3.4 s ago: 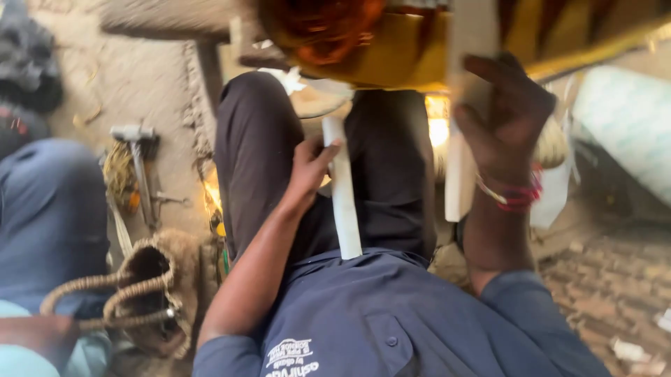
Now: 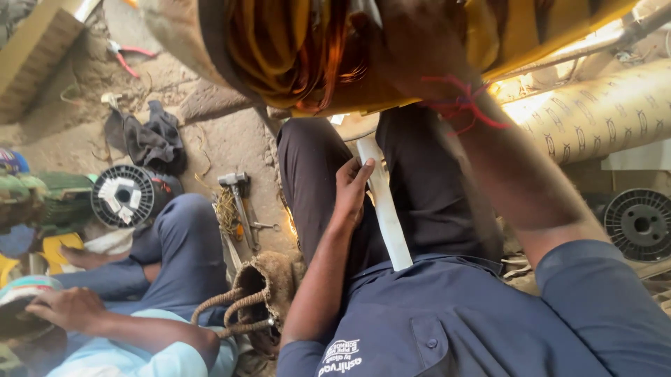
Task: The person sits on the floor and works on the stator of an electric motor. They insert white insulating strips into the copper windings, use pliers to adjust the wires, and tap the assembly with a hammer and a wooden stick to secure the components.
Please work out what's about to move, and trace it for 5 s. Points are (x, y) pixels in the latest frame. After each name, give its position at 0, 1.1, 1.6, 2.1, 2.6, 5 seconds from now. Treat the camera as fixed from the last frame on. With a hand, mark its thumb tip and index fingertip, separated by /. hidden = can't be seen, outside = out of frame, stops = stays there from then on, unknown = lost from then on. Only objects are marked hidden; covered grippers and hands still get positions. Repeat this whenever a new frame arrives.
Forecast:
white insulating strip: (384, 204) (395, 205) (400, 202) (477, 99) (469, 88) (406, 101)
left hand: (373, 159)/(378, 161) (402, 152)/(410, 157) (421, 155)/(452, 169) (480, 158)/(453, 116) (464, 86)/(451, 37) unknown

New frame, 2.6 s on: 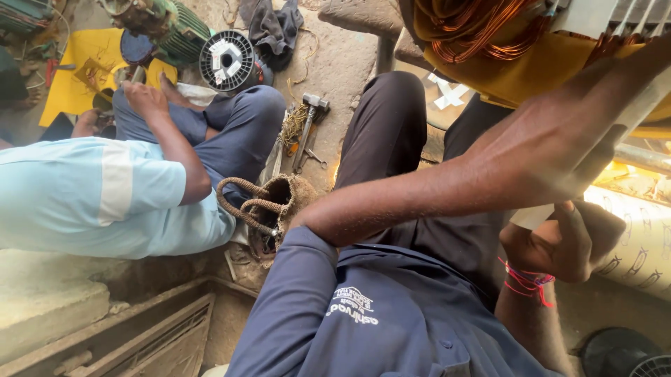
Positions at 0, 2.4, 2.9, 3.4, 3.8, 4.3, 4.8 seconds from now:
white insulating strip: (613, 131) (533, 107) (539, 65) (551, 66) (596, 36) stops
right hand: (514, 216)/(566, 196) (518, 150)/(522, 138) (501, 148)/(515, 135) (512, 148)/(524, 138) (545, 119)/(564, 107) (544, 116)/(557, 106) (538, 122)/(555, 110)

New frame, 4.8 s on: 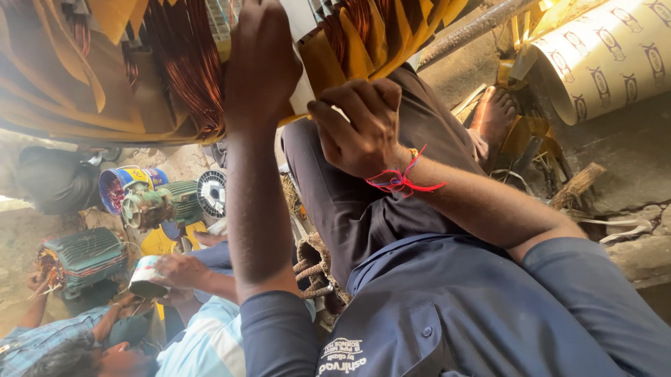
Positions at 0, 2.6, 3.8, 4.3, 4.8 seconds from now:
left hand: (278, 36)/(279, 7) (328, 61)/(295, 11) (263, 126)/(170, 149) (251, 121)/(177, 143) (255, 119)/(183, 141)

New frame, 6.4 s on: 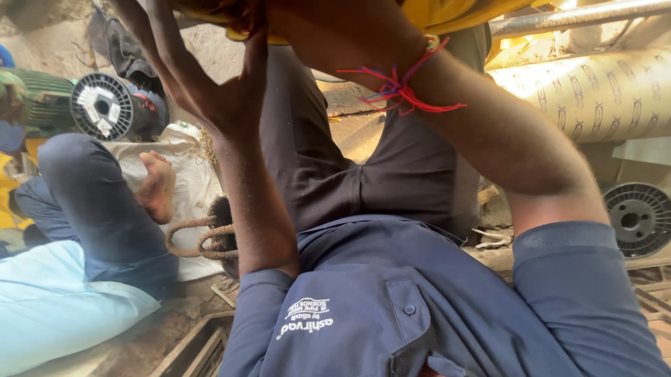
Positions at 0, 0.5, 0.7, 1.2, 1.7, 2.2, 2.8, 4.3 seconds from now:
left hand: (261, 36)/(154, 9) (216, 28)/(155, 15) (243, 35)/(163, 13) (250, 17)/(112, 35) (170, 66)/(157, 16) (168, 86)/(149, 49) (205, 83)/(163, 82) (269, 79)/(237, 59)

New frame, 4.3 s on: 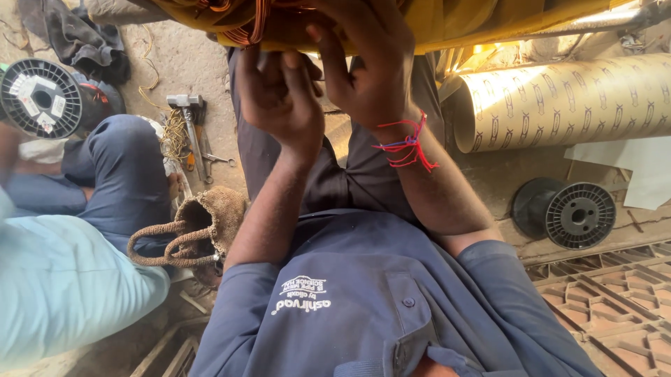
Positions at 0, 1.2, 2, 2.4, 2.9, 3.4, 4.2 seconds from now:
left hand: (288, 53)/(250, 25) (293, 52)/(293, 38) (288, 71)/(255, 24) (303, 65)/(262, 25) (363, 56)/(283, 14) (328, 58)/(266, 11) (276, 58)/(244, 7)
right hand: (320, 22)/outside (304, 9)/(306, 1) (297, 24)/(288, 15) unknown

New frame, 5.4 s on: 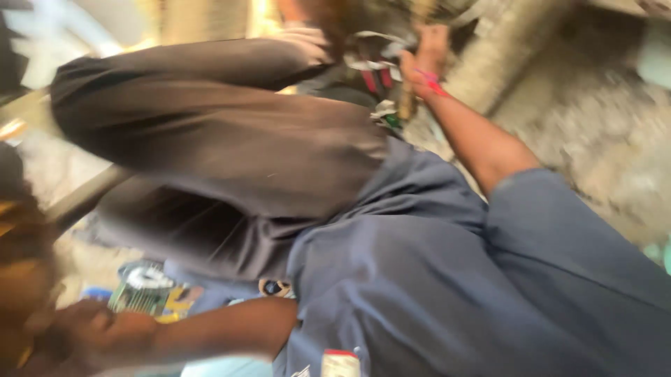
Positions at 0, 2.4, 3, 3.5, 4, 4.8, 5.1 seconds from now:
red-handled pliers: (375, 75) (374, 58) (433, 23) outside (140, 235) (125, 223) (113, 179)
right hand: (393, 41)/(413, 9) (355, 55)/(375, 43) (417, 37)/(414, 46) outside (198, 243)/(191, 224) (178, 222)/(204, 213) (182, 186)/(145, 158)

